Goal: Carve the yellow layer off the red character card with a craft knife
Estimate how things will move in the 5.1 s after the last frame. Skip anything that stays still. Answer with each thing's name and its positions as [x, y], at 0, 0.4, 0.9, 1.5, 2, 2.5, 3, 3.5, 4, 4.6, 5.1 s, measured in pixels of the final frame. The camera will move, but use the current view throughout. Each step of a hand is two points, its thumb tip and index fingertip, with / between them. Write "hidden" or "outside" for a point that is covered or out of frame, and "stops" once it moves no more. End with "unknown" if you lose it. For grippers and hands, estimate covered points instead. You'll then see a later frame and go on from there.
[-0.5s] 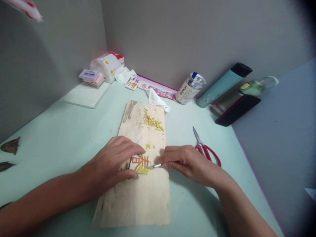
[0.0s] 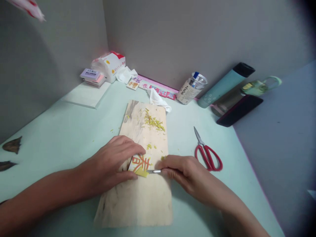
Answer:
craft knife: [157, 171] [156, 174] [154, 178] [153, 179] [156, 176] [155, 178] [156, 175] [156, 174] [156, 173] [156, 177] [149, 195]
left hand: [139, 172]/[145, 155] [137, 170]/[145, 157] [136, 171]/[139, 163] [136, 173]/[136, 167] [136, 173]/[136, 166] [138, 174]/[136, 167] [139, 175]/[134, 169] [139, 174]/[137, 167] stops
right hand: [163, 170]/[155, 173] [162, 173]/[158, 178] [160, 180]/[157, 188] [168, 195]/[156, 179] [175, 186]/[163, 176] [171, 188]/[160, 183] [169, 181]/[161, 179] [169, 177]/[166, 182] [162, 174]/[155, 176] [167, 179]/[161, 182] [163, 202]/[154, 196]

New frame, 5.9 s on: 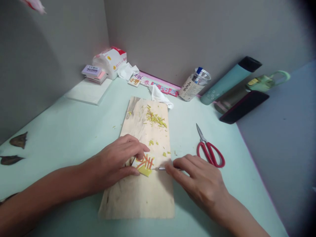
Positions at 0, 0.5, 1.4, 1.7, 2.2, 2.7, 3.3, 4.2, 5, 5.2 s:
red character card: [143, 165] [143, 165] [143, 164] [143, 165] [143, 165] [143, 165] [141, 167] [141, 171] stops
craft knife: [162, 169] [162, 171] [162, 170] [162, 174] [161, 177] stops
left hand: [142, 168]/[139, 164] [142, 169]/[140, 163] [143, 170]/[140, 163] [143, 169]/[141, 163] [140, 169]/[138, 164] [139, 170]/[137, 165] [136, 181]/[145, 157] [137, 180]/[149, 157] stops
right hand: [176, 170]/[168, 169] [175, 168]/[168, 173] [174, 167]/[167, 175] [171, 176]/[163, 177] [173, 182]/[163, 180] [170, 184]/[160, 181] [170, 181]/[161, 179] [170, 182]/[160, 177] [170, 183]/[160, 179] [169, 182]/[160, 180]

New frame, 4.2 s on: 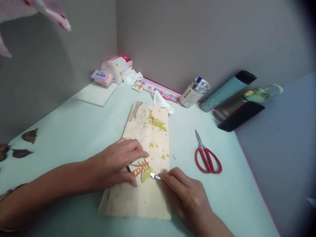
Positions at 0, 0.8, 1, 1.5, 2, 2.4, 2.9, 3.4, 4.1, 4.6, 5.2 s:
craft knife: [158, 178] [158, 178] [158, 180] [169, 179] [161, 181] [161, 178] [161, 175] [164, 178] [161, 176] [161, 173] [167, 171]
left hand: [137, 180]/[149, 158] [138, 180]/[150, 158] [136, 181]/[149, 159] [140, 184]/[143, 161] [141, 183]/[145, 161] [141, 182]/[144, 162] [141, 180]/[143, 163] [141, 185]/[143, 165] [141, 182]/[143, 165] stops
right hand: [168, 183]/[159, 178] [167, 184]/[158, 180] [167, 183]/[158, 181] [175, 184]/[167, 179] [174, 188]/[163, 180] [176, 189]/[164, 182] [174, 184]/[163, 174] [171, 182]/[164, 181] [171, 185]/[163, 178] [174, 184]/[163, 178] [174, 177]/[168, 175]

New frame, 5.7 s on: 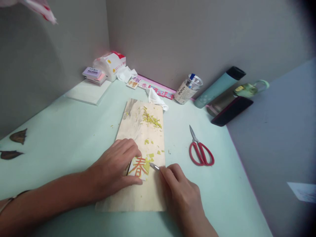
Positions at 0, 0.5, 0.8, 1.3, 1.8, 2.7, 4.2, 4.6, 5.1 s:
craft knife: [157, 168] [158, 171] [157, 170] [161, 163] [157, 171] [162, 160] [157, 172] [156, 169] [160, 167]
right hand: [171, 176]/[159, 172] [166, 172]/[159, 174] [166, 174]/[160, 177] [167, 167]/[161, 168] [165, 176]/[159, 176] [169, 166]/[163, 168] [164, 175]/[158, 175] [165, 176]/[159, 175] [166, 169]/[160, 172]

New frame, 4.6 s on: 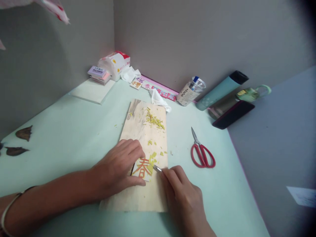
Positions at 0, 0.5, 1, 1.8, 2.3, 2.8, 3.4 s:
craft knife: [159, 169] [163, 167] [160, 169] [162, 169] [164, 165] [159, 167] [160, 167]
right hand: [168, 176]/[162, 175] [169, 170]/[164, 173] [168, 174]/[163, 174] [170, 173]/[164, 174] [169, 167]/[164, 170] [168, 170]/[162, 172] [168, 170]/[163, 172]

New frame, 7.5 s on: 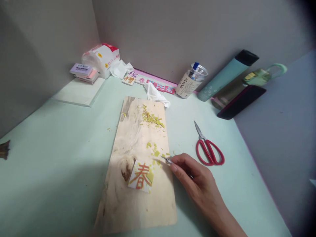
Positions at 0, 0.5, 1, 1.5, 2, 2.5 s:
craft knife: [169, 162] [171, 167] [173, 190] [170, 197] [162, 191] [161, 188]
right hand: [172, 164]/[169, 168] [176, 172]/[170, 175] [175, 195]/[164, 187] [178, 203]/[166, 191] [178, 205]/[163, 191] [176, 207]/[163, 190]

